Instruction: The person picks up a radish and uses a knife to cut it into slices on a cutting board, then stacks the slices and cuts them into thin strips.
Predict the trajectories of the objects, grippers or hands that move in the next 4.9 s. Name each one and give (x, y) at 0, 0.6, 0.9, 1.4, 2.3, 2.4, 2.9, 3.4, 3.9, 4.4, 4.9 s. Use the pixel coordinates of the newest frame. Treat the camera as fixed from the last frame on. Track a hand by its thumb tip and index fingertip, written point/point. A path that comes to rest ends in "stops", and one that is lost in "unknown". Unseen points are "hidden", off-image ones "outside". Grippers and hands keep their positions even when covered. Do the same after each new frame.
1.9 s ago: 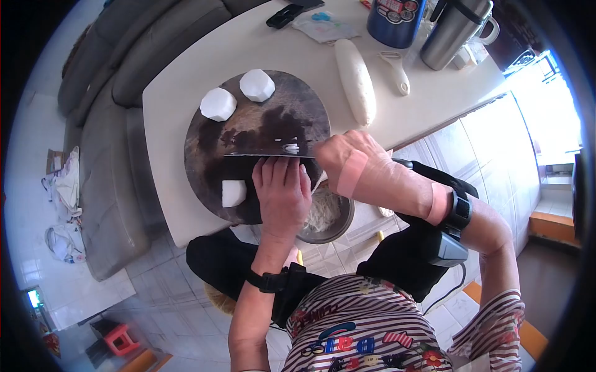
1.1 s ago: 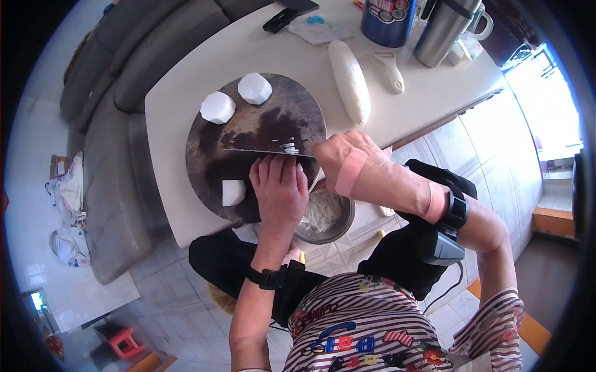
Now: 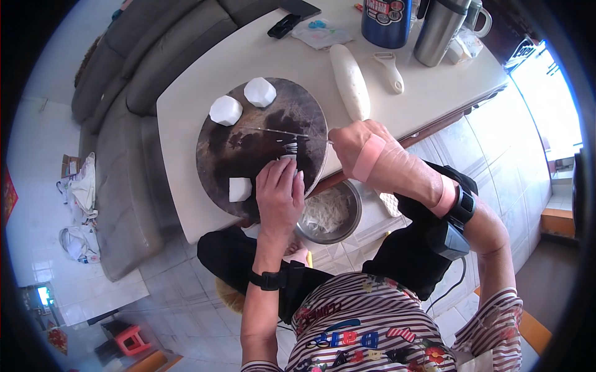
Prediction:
kitchen knife: (293, 134) (284, 162) (283, 163) (279, 166) stops
stack of thin radish slices: (289, 159) hidden hidden hidden hidden hidden hidden hidden hidden hidden (292, 171)
right hand: (345, 155)/(348, 153) (342, 171)/(340, 167) (338, 177)/(338, 177) (335, 181)/(332, 174) (328, 181)/(328, 176) (330, 182)/(330, 177) (332, 184)/(332, 178) (330, 182)/(330, 183) stops

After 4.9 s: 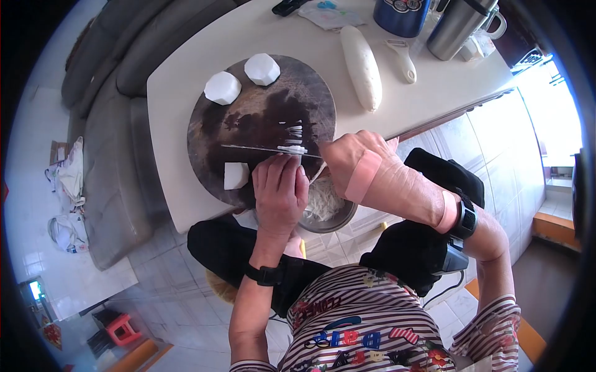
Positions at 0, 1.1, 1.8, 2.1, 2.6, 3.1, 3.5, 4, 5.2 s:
kitchen knife: (277, 151) (282, 155) (289, 151) (289, 158) (279, 157) (274, 158) (280, 161) (280, 161) (271, 157)
right hand: (337, 167)/(339, 168) (345, 173)/(348, 170) (351, 172)/(354, 169) (355, 184)/(355, 181) (338, 186)/(335, 183) (331, 185)/(329, 181) (341, 187)/(341, 181) (338, 190)/(341, 187) (326, 185)/(325, 180)

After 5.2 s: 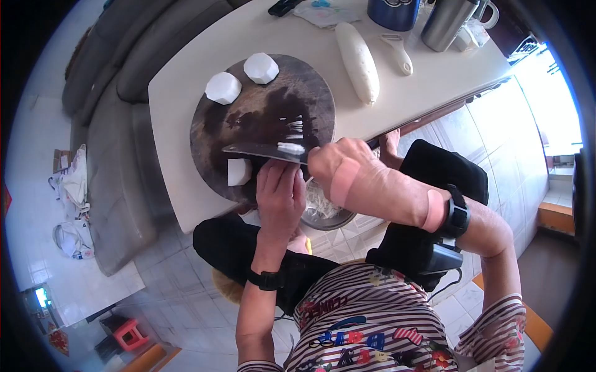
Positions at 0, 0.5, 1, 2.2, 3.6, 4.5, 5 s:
right hand: (327, 176)/(326, 172) (326, 176)/(325, 173) (324, 177)/(321, 170) (331, 176)/(331, 172) (334, 180)/(339, 176) (328, 185)/(329, 182) (330, 186)/(332, 181)

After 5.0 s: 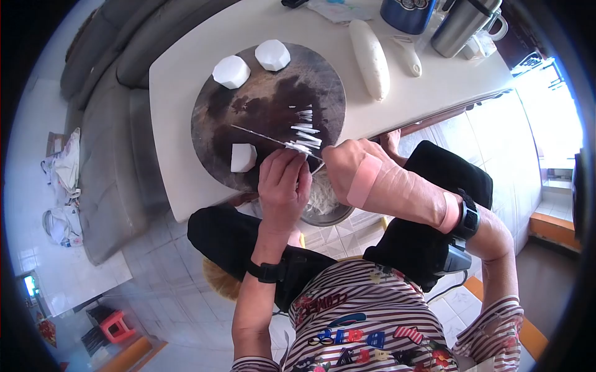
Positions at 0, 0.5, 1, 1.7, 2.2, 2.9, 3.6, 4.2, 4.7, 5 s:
kitchen knife: (281, 143) (278, 139) (271, 140) (279, 128) (280, 158) (274, 157) (275, 158) (271, 158) (270, 160) (277, 158)
partly cut radish chunk: (243, 157) (243, 157) (243, 157) (222, 151) stops
stack of thin radish slices: (297, 152) (297, 152) (294, 157) (291, 164) hidden hidden hidden hidden hidden hidden
left hand: (302, 166)/(302, 157) (302, 166)/(302, 157) (303, 171)/(301, 160) (259, 163)/(256, 148) (296, 176)/(296, 163) (298, 177)/(296, 166) (297, 179)/(294, 166) (297, 179)/(293, 168) stops
right hand: (338, 177)/(339, 173) (335, 175)/(334, 172) (320, 177)/(324, 169) (322, 162)/(331, 159) (346, 190)/(346, 185) (337, 190)/(338, 185) (340, 192)/(337, 181) (328, 184)/(327, 177) (327, 187)/(326, 180) (340, 190)/(340, 181)

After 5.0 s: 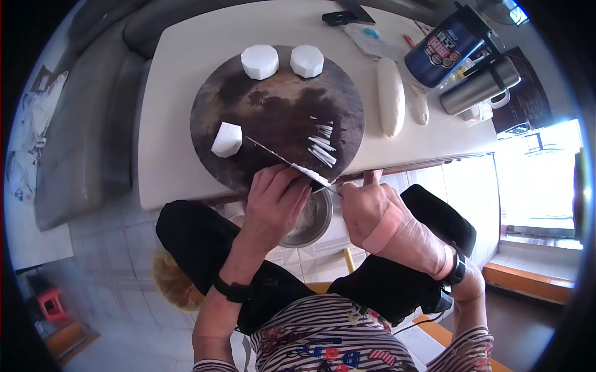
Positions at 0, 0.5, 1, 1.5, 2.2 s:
kitchen knife: (293, 165) (291, 159) (293, 155) (287, 169) (309, 147)
left hand: (303, 192)/(304, 179) (303, 193)/(305, 183) (302, 196)/(303, 184) (302, 196)/(303, 185) (290, 185)/(301, 174)
right hand: (353, 212)/(355, 203) (350, 208)/(353, 200) (348, 208)/(350, 198) (343, 212)/(343, 201) (356, 199)/(359, 194)

